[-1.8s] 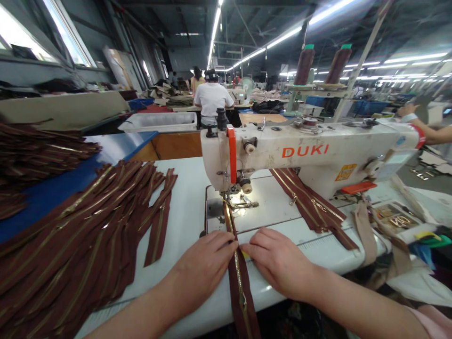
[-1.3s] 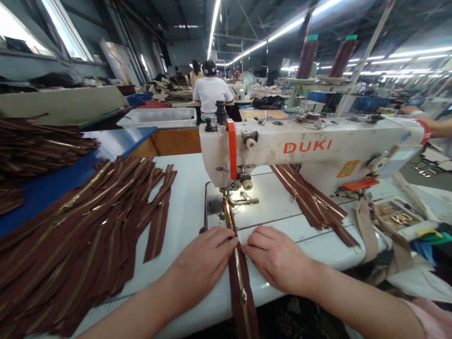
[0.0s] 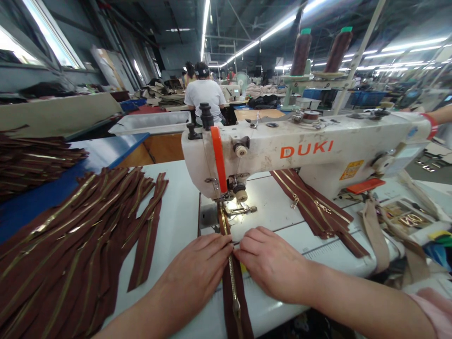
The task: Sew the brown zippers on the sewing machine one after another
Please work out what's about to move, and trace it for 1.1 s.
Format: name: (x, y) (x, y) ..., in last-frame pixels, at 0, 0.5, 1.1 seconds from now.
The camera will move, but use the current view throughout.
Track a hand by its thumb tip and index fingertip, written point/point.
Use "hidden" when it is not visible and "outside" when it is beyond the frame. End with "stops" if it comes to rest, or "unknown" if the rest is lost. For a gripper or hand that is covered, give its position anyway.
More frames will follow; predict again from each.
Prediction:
brown zipper with gold teeth: (232, 278) (229, 267) (226, 263)
left hand: (222, 259)/(236, 251) (220, 242)/(230, 232) (219, 241)/(228, 231)
right hand: (243, 264)/(241, 266) (236, 239)/(235, 240) (234, 226)/(230, 224)

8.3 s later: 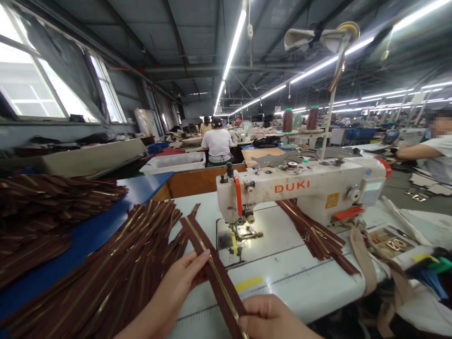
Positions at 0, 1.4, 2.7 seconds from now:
brown zipper with gold teeth: (213, 267) (233, 259) (235, 252)
left hand: (216, 252)/(218, 261) (231, 254)/(237, 244) (233, 250)/(239, 242)

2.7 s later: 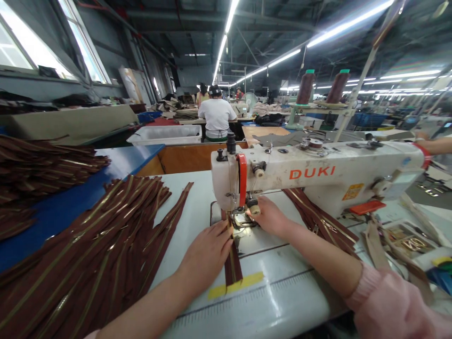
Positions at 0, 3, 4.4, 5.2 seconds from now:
left hand: (228, 240)/(235, 231) (236, 250)/(238, 237) (234, 290)/(247, 277) (234, 279)/(248, 270)
right hand: (247, 214)/(243, 216) (243, 211)/(239, 214) (252, 279)/(244, 283) (252, 286)/(248, 285)

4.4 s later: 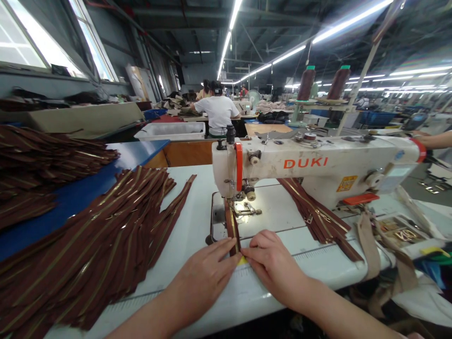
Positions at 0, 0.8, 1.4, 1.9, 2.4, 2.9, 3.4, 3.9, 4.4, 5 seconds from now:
left hand: (230, 264)/(242, 256) (230, 257)/(243, 250) (233, 256)/(245, 251) (234, 256)/(245, 250) (232, 262)/(244, 255) (231, 263)/(244, 254) (232, 262)/(243, 254) (231, 262)/(245, 253) (231, 250)/(241, 245) (233, 245)/(240, 237)
right hand: (246, 257)/(239, 261) (246, 264)/(243, 263) (251, 264)/(242, 259) (253, 259)/(245, 259) (252, 246)/(242, 252) (237, 232)/(236, 231) (238, 234)/(236, 233) (237, 235)/(236, 233) (236, 227)/(237, 227) (239, 227)/(240, 229)

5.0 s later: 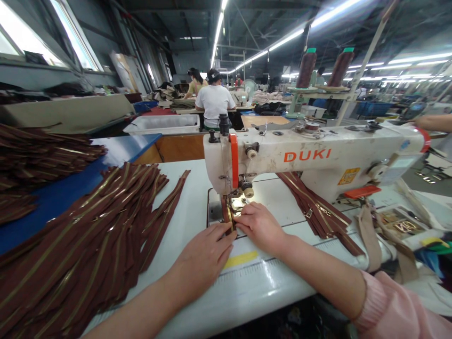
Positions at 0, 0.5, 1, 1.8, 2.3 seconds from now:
left hand: (230, 244)/(238, 236) (231, 245)/(239, 237) (229, 237)/(237, 229) (225, 224)/(231, 218) (223, 218)/(229, 213)

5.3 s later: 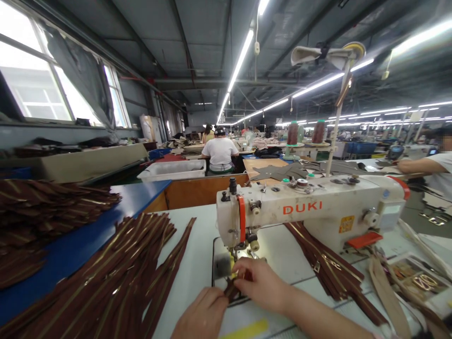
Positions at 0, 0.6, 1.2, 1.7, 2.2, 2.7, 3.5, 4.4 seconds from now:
brown zipper with gold teeth: (227, 295) outside outside outside outside outside outside outside
left hand: (217, 306)/(229, 310) (225, 302)/(232, 310) (220, 307)/(234, 304) (220, 310)/(237, 301) (232, 303)/(244, 305) (228, 315)/(245, 307) (231, 290)/(244, 282) (233, 286)/(244, 277)
right hand: (240, 285)/(233, 281) (241, 289)/(241, 293) (244, 285)/(244, 291) (244, 283)/(244, 288) (241, 281)/(242, 286) (242, 279)/(240, 284) (247, 294)/(246, 299) (246, 291)/(248, 298)

